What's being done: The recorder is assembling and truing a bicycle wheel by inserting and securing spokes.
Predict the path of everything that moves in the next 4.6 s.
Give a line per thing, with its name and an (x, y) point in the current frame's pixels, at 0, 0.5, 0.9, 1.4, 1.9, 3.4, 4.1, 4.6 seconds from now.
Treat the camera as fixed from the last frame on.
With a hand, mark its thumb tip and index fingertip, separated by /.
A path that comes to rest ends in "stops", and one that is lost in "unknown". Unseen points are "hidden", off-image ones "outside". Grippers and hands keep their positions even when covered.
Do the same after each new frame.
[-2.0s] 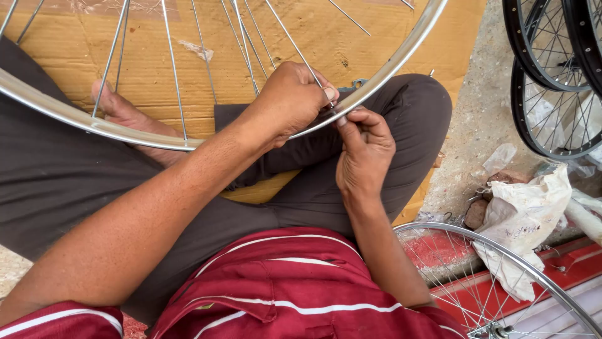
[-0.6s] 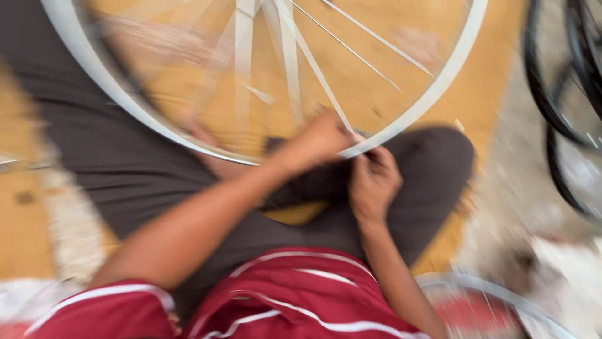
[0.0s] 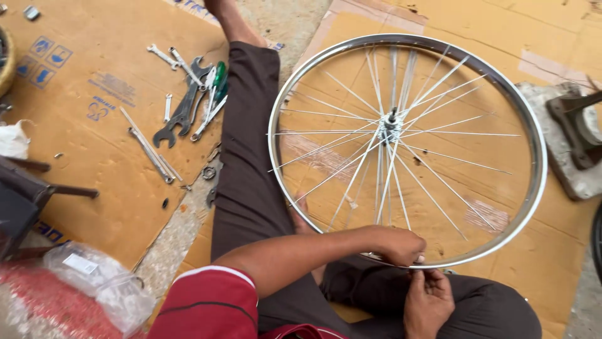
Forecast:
silver spoked bicycle wheel: (400, 141) (399, 142) (399, 140) (393, 137) (390, 133) (374, 135) (370, 135) (368, 139)
left hand: (423, 266)/(411, 269) (419, 264)/(412, 261) (422, 259)/(407, 259) (414, 258)/(405, 258) (413, 248)/(394, 250) (306, 228)/(321, 225) (386, 169)/(382, 164) (390, 167)/(391, 172)
right hand: (419, 267)/(422, 265) (417, 272)/(418, 268) (415, 272)/(420, 268) (417, 271)/(427, 256) (410, 262)/(428, 249) (367, 263)/(358, 248) (407, 148)/(401, 145) unknown

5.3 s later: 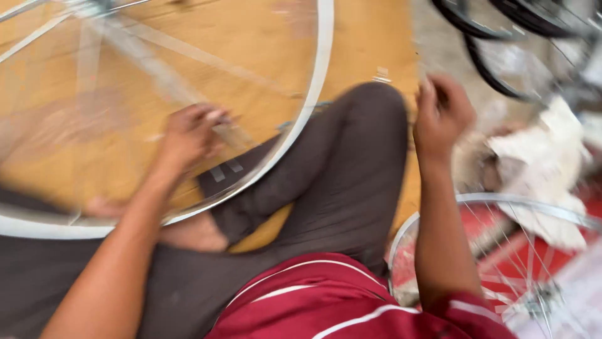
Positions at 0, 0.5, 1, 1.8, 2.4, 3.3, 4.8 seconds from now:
silver spoked bicycle wheel: (141, 80) (191, 81) (156, 119) (158, 119) (157, 114) (151, 114) (134, 103)
small metal spoke nipple: hidden hidden hidden (312, 167) (279, 151) (275, 151) (274, 150)
left hand: (218, 110)/(226, 111) (218, 112)/(227, 113) (209, 114)/(223, 119) (251, 125)/(262, 130) (249, 122)/(260, 126) (249, 125)/(260, 130) (260, 136)/(263, 137)
right hand: (421, 85)/(419, 84) (383, 74)/(384, 69) (377, 80)/(378, 76) (315, 165)/(316, 156) (280, 152)/(290, 147) (273, 152)/(275, 144) (273, 149)/(273, 146)

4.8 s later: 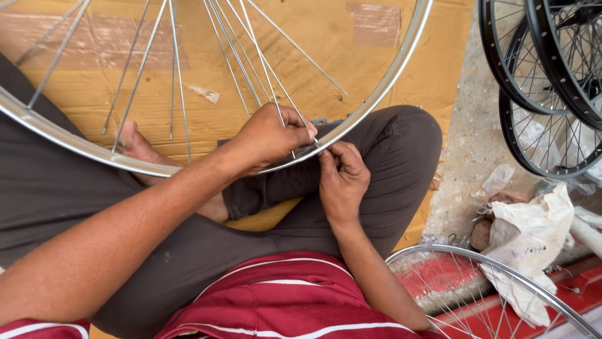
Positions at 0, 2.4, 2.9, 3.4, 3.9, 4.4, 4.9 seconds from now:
silver spoked bicycle wheel: (202, 57) outside outside outside (185, 55) (186, 70) (183, 58)
small metal spoke nipple: hidden hidden hidden hidden (309, 161) (309, 137) (307, 133)
left hand: (313, 131)/(313, 132) (284, 91)/(271, 94) (296, 101)/(274, 101) (276, 113)/(276, 111) (299, 103)/(293, 105) (298, 101)/(288, 105) (298, 100)/(289, 101)

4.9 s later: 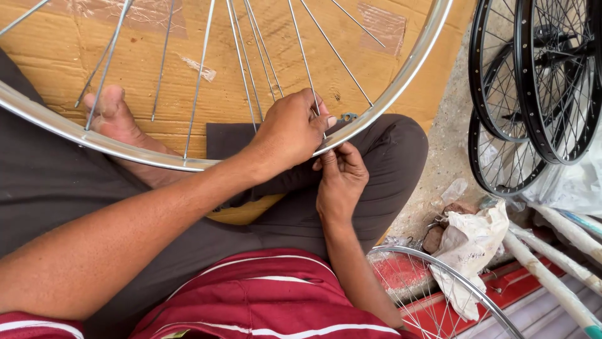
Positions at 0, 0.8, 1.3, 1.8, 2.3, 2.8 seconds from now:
silver spoked bicycle wheel: (216, 57) (207, 45) (202, 32) outside outside outside
left hand: (331, 117)/(319, 116) (323, 124)/(308, 96) (323, 127)/(306, 96) (321, 122)/(304, 93) (319, 124)/(296, 95) (309, 134)/(291, 101)
right hand: (326, 147)/(330, 141) (321, 143)/(323, 136) (315, 154)/(321, 141) (313, 168)/(315, 155) (310, 188)/(310, 176) (358, 164)/(358, 146)

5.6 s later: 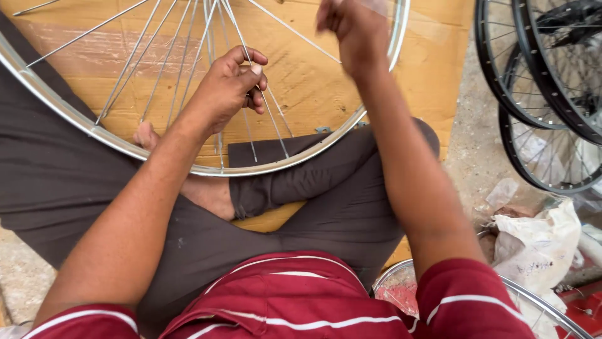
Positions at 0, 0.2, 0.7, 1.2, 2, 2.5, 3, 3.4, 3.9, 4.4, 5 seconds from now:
silver spoked bicycle wheel: (202, 57) (220, 64) (268, 60) (270, 88) (251, 104) (262, 97) (252, 97) (248, 92) (255, 81) (294, 49) (301, 33)
small metal spoke nipple: hidden hidden hidden hidden hidden (393, 152) (347, 142) (347, 140) (352, 136) hidden hidden
left hand: (263, 73)/(267, 64) (271, 45)/(289, 54) (300, 99)/(304, 101) (309, 101)/(313, 105) (311, 97)/(318, 102) (332, 118)/(339, 127) (336, 117)/(340, 128) (337, 117)/(342, 127) (346, 127)/(337, 130) (343, 121)/(337, 125) (332, 115)/(324, 121)

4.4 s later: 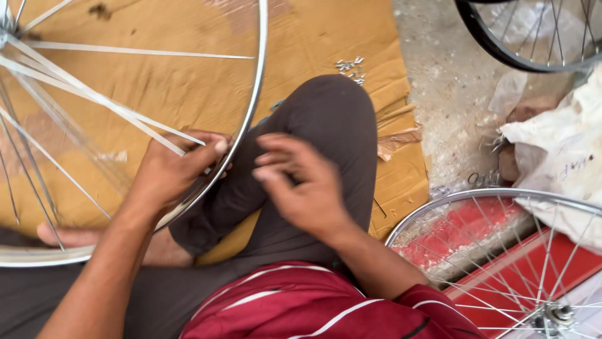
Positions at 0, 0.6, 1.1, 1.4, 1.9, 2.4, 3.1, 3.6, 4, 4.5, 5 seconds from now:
silver spoked bicycle wheel: (103, 104) (106, 77) (84, 86) (81, 123) (72, 147) (62, 145) outside outside outside outside outside
small metal spoke nipple: hidden hidden (389, 71) (410, 78) (221, 168) (218, 172) (227, 158) (221, 164) (216, 177) hidden hidden
left hand: (222, 145)/(225, 147) (213, 139)/(213, 147) (194, 116)/(193, 128) (176, 162)/(187, 172) (186, 135)/(199, 155) (195, 144)/(202, 164) (212, 153)/(206, 149) (207, 163)/(199, 161) (207, 167)/(199, 163) (172, 193)/(165, 177) (78, 240)/(85, 227)
right hand: (266, 166)/(270, 139) (372, 76)/(365, 66) (389, 72)/(394, 69) (410, 87)/(413, 73) (226, 175)/(227, 170) (220, 169)/(224, 162) (225, 163)/(223, 156) (222, 166)/(220, 161) (219, 181)/(218, 172) (225, 160)/(184, 158) (156, 232)/(121, 230)

